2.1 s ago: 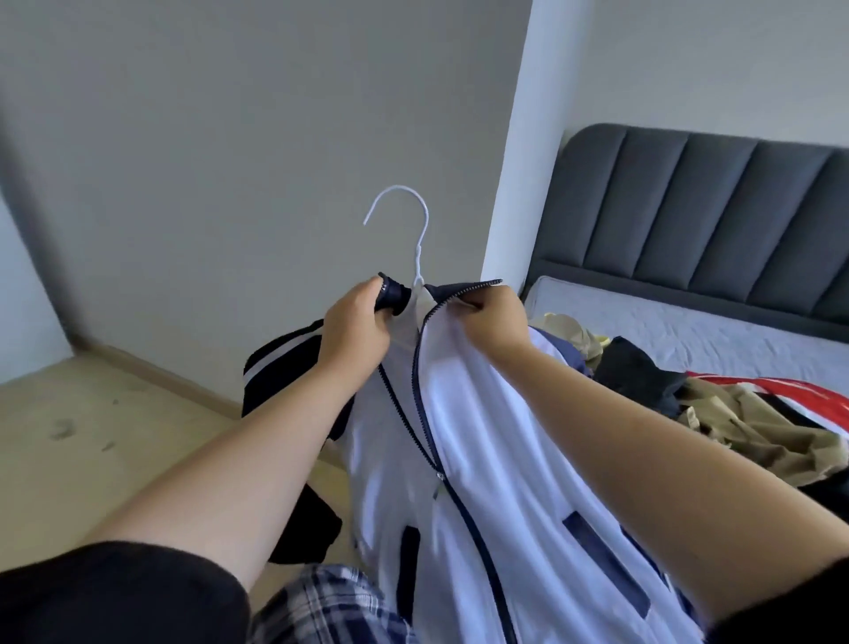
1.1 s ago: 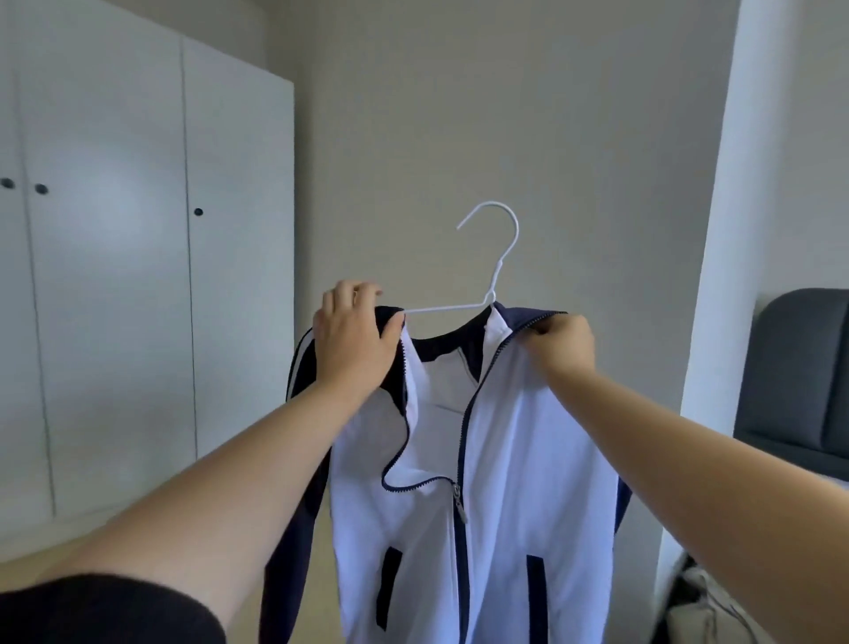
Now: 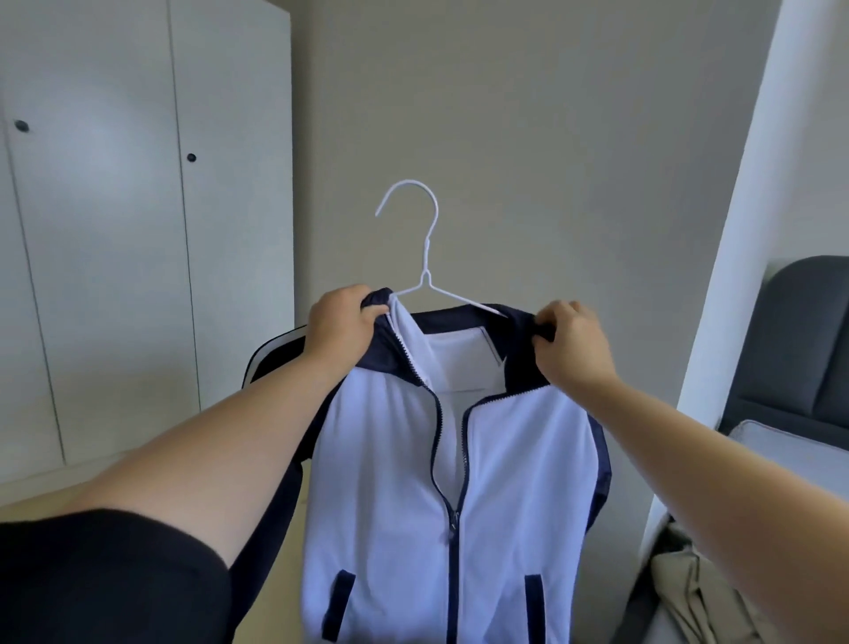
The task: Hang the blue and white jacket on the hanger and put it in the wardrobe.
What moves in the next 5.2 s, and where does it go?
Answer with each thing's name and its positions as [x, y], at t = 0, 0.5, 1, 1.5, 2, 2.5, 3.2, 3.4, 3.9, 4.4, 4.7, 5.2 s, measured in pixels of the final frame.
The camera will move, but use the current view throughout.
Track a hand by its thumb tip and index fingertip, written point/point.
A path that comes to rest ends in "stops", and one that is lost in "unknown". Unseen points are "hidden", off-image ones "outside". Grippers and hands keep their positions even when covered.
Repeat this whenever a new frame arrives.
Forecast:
blue and white jacket: [451, 485] [450, 482] [463, 482] [472, 488] [467, 514] [458, 518] [501, 500] [504, 502] [503, 508] [507, 507] [565, 485] [841, 430]
white wire hanger: [426, 268] [443, 271] [473, 269] [503, 284] [508, 305] [503, 321] [528, 293] [527, 304] [522, 293] [525, 285] [589, 242] outside
left hand: [379, 300]/[364, 316] [395, 303]/[399, 303] [377, 294]/[381, 287] [417, 323]/[408, 301] [422, 322]/[422, 323] [409, 337]/[396, 343] [494, 385]/[479, 390] [474, 357]/[463, 371] [473, 316]/[450, 329] [484, 311]/[467, 322] [461, 311]/[442, 319] [610, 95]/[611, 113]
right hand: [545, 340]/[536, 330] [497, 319]/[498, 318] [538, 330]/[526, 316] [554, 340]/[551, 329] [529, 347]/[538, 349] [542, 350]/[539, 343] [565, 345]/[564, 356] [565, 357]/[562, 367] [617, 339]/[594, 341] [600, 336]/[604, 348] [682, 304]/[670, 306] outside

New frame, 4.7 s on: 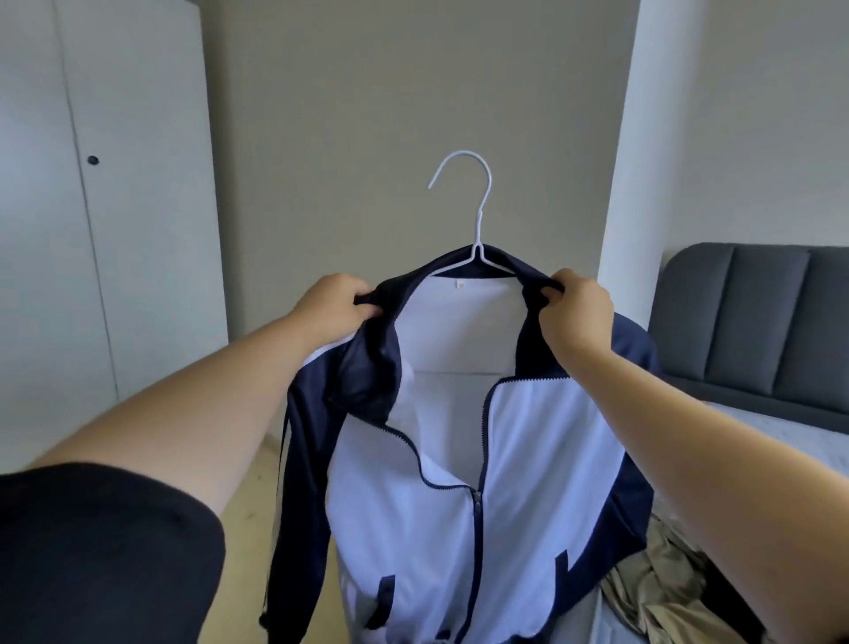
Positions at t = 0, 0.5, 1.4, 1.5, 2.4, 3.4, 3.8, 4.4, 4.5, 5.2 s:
blue and white jacket: [471, 458] [652, 384] outside outside outside outside outside outside outside outside
white wire hanger: [478, 242] outside [754, 470] [741, 478] [679, 508] stops
left hand: [373, 309]/[355, 318] [470, 117]/[473, 131] [637, 496]/[635, 498] [637, 508]/[635, 511] outside outside outside [717, 634]/[711, 643] [711, 640]/outside outside
right hand: [558, 292]/[549, 294] [848, 44]/[823, 55] [829, 508]/[833, 512] [812, 518]/[814, 510] outside outside [758, 618]/[748, 621] [724, 591]/[721, 603] [748, 598]/[734, 603] [744, 560]/[727, 557]

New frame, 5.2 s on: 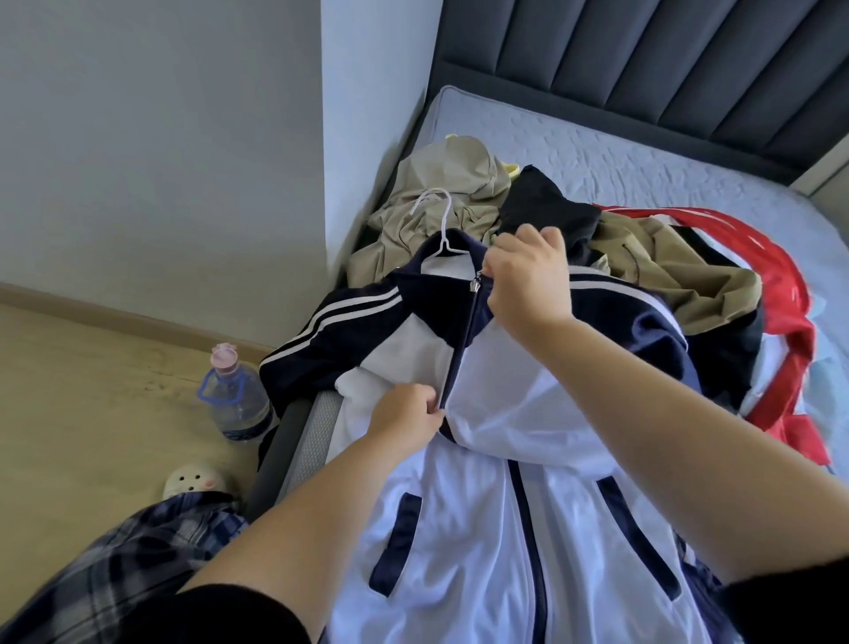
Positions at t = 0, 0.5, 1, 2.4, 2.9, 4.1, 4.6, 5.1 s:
blue and white jacket: [497, 438] [498, 441] [491, 449] outside hidden hidden hidden hidden
white wire hanger: [443, 239] [443, 239] [444, 258] hidden hidden hidden hidden hidden
left hand: [438, 409]/[423, 420] [431, 403]/[415, 417] [425, 374]/[429, 365] unknown
right hand: [522, 285]/[505, 286] [511, 278]/[508, 264] [502, 278]/[509, 274] unknown

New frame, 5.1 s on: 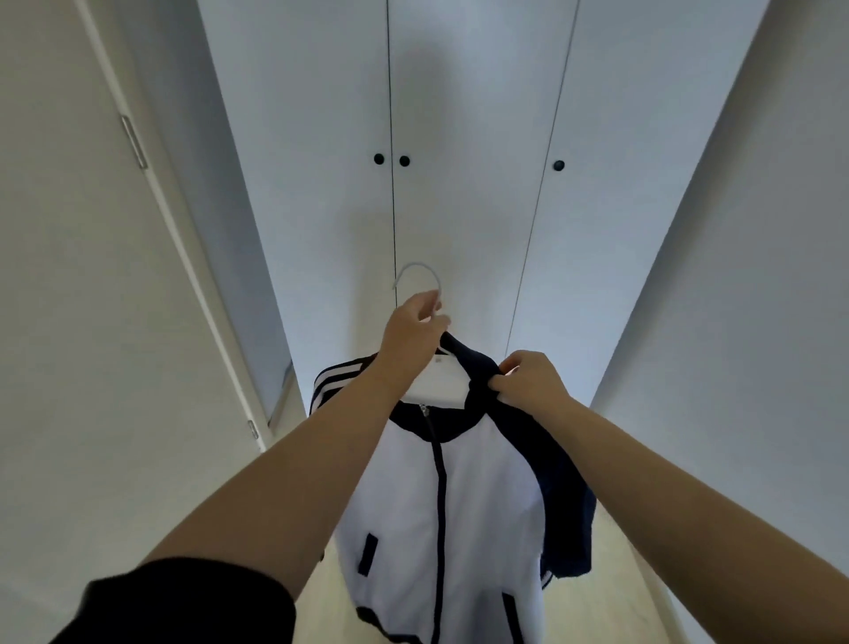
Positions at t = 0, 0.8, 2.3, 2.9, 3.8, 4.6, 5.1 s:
blue and white jacket: [444, 498] [372, 313] [322, 288] [402, 341] [499, 352] [454, 279] [443, 262]
white wire hanger: [436, 308] [364, 240] [327, 232] [407, 270] [490, 255] [461, 194] [451, 189]
white wardrobe door with black knob: [471, 179] [471, 179] [481, 194] [555, 208] [592, 186] stops
left hand: [443, 315]/[438, 292] [359, 209]/[371, 217] [336, 210]/[337, 215] [416, 248]/[418, 248] [485, 238]/[493, 232] [425, 194]/[432, 195] [393, 196]/[388, 202]
right hand: [492, 383]/[496, 380] [419, 233]/[417, 231] [418, 178]/[419, 185] [552, 205]/[564, 220] [522, 280]/[530, 293] [469, 223]/[467, 231] [451, 218]/[450, 228]

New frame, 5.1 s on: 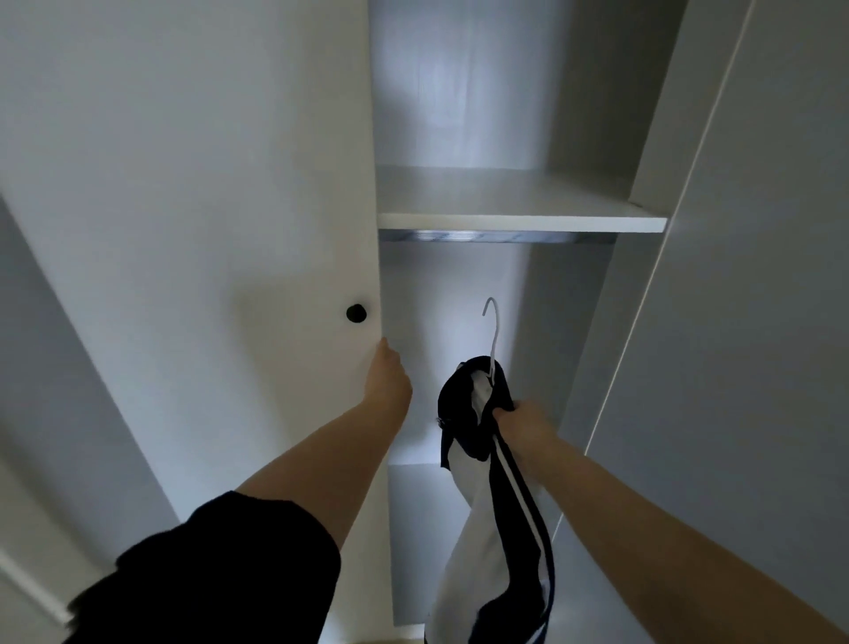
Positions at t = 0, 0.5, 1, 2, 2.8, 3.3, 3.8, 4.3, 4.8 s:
blue and white jacket: [491, 511] [474, 595] outside outside [252, 599] [273, 493] [214, 411] [215, 392] [239, 399]
white wire hanger: [494, 352] [448, 392] [297, 458] [89, 509] [289, 359] [278, 303] [224, 249] [224, 254] [228, 260]
white wardrobe door with black knob: [219, 279] [200, 324] [87, 391] outside outside stops
left hand: [385, 370]/[375, 373] [347, 460]/[349, 469] [142, 629]/outside outside [209, 484]/[166, 528] [225, 383]/[203, 414] [185, 311]/[185, 337] [199, 314]/[196, 330] [232, 333]/[227, 314]
right hand: [499, 414]/[495, 425] [465, 465]/[456, 478] [321, 536]/[329, 563] outside [237, 441]/[244, 438] [261, 363]/[260, 356] [225, 283]/[220, 284] [244, 288]/[241, 291] [299, 318]/[301, 329]

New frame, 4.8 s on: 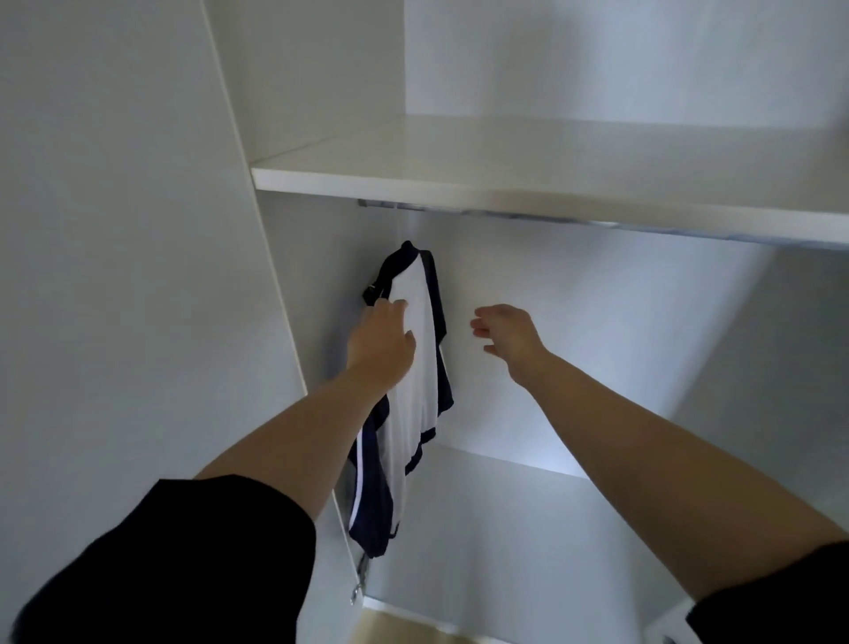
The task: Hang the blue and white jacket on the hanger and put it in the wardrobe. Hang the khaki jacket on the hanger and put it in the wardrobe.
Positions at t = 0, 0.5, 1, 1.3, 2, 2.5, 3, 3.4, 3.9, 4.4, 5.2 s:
left hand: [405, 327]/[400, 302] [599, 480]/[604, 398] unknown
right hand: [483, 321]/[479, 331] [685, 466]/[704, 406] unknown

